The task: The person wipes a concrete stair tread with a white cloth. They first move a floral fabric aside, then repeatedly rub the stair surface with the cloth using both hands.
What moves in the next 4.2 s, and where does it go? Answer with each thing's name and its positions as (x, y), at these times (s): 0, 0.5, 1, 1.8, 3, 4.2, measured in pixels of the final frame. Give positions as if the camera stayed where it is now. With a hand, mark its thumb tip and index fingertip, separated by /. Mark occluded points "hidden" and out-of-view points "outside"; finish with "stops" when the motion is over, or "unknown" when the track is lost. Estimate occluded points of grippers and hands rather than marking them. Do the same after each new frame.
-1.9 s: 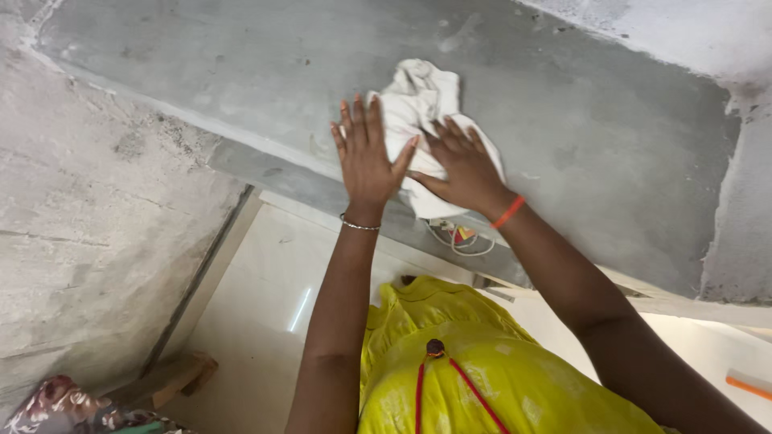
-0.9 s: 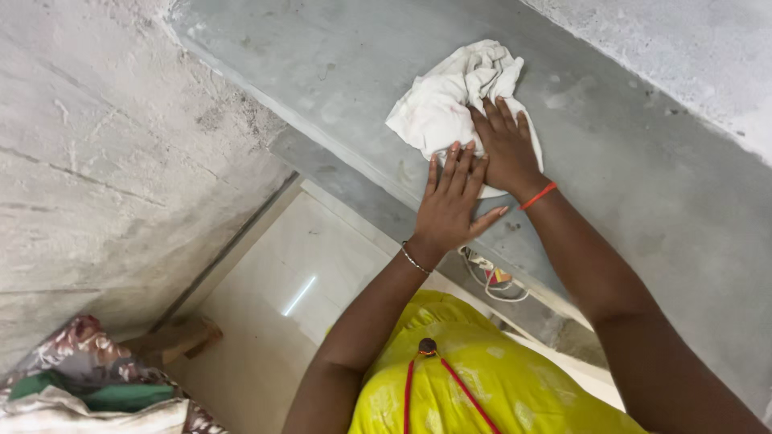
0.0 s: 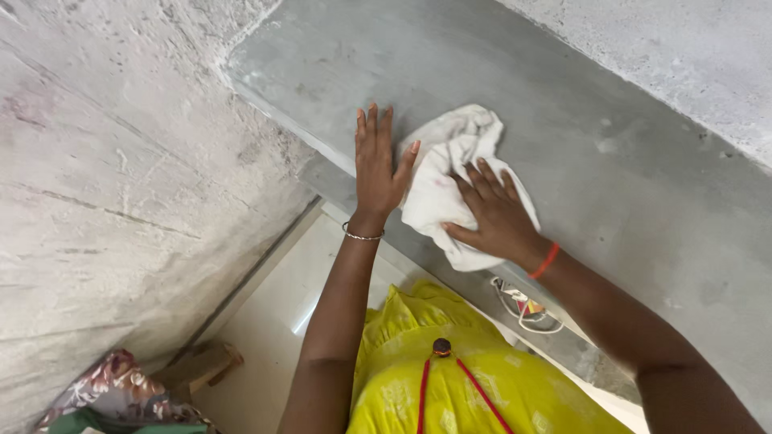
white cloth: (464, 184) (415, 158) (375, 118) (313, 82) (314, 29) (591, 102)
left hand: (418, 144)/(387, 108) (361, 111)/(335, 81) (334, 96)/(315, 62) (284, 84)/(235, 50) (372, 86)/(323, 36) (391, 98)/(369, 68)
right hand: (446, 227)/(456, 177) (406, 201)/(413, 151) (357, 160)/(351, 110) (307, 122)/(290, 73) (323, 57)/(316, 16) (579, 111)/(612, 90)

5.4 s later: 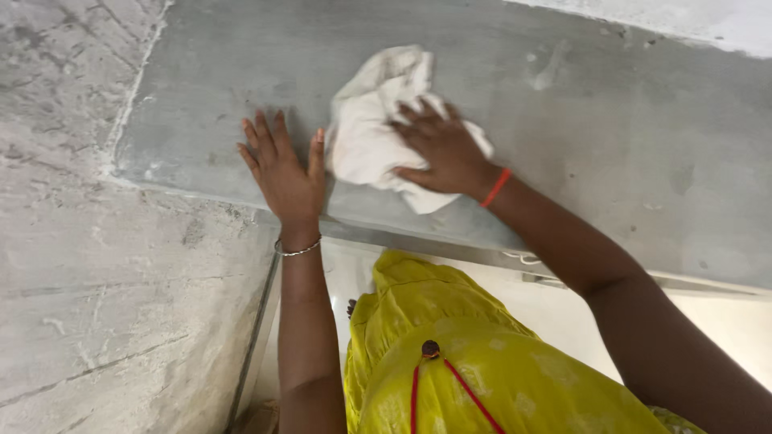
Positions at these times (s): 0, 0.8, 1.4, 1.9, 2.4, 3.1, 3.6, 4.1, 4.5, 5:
white cloth: (398, 128) (395, 167) (521, 135) (579, 116) (488, 95) (537, 215) (613, 188) outside (738, 178) (701, 78)
left hand: (321, 132)/(277, 112) (321, 133)/(280, 115) (320, 130)/(278, 114) (453, 166)/(410, 130) (452, 163)/(403, 131) (534, 226)/(504, 180) (600, 254)/(583, 199) (656, 227)/(617, 176) (650, 223)/(611, 177) (654, 223)/(610, 176)
right hand: (398, 174)/(394, 123) (404, 214)/(390, 163) (500, 174)/(517, 127) (567, 150)/(585, 105) (480, 126)/(489, 80) (527, 255)/(535, 210) (600, 221)/(627, 186) (752, 223)/outside (722, 206)/(759, 171) (661, 99)/(704, 67)

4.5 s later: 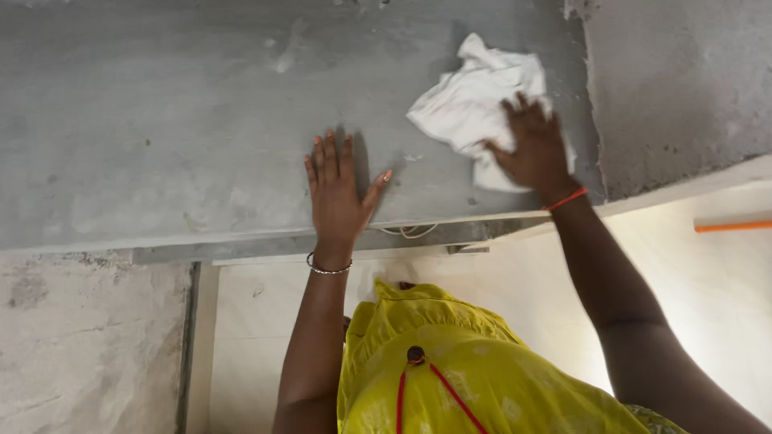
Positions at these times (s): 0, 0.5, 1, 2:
white cloth: (492, 111) (438, 25) (267, 143) (290, 174)
left hand: (389, 175)/(346, 139) (389, 174)/(341, 139) (376, 177)/(312, 138) (286, 188)/(252, 173)
right hand: (487, 141)/(509, 100) (409, 53)/(443, 14) (298, 181)/(276, 137) (298, 226)/(287, 178)

